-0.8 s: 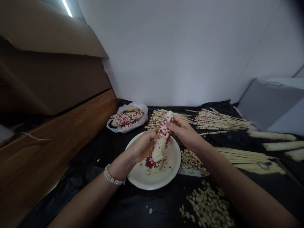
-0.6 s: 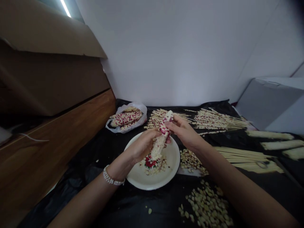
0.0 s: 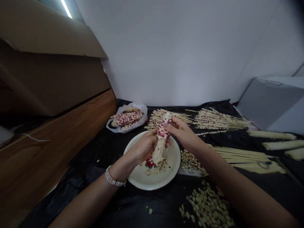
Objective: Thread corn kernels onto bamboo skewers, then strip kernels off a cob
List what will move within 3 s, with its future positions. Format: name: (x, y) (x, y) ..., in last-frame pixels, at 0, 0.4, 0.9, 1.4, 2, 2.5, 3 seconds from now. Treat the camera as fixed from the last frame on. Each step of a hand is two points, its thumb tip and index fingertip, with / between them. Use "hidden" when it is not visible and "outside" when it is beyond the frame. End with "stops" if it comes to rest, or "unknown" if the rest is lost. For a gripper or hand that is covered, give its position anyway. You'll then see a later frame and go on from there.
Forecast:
left hand: (160, 144)/(166, 133) (162, 141)/(168, 133) (164, 138)/(169, 133) (164, 139)/(169, 133) (168, 137)/(172, 136) (161, 142)/(166, 136) (164, 139)/(169, 136)

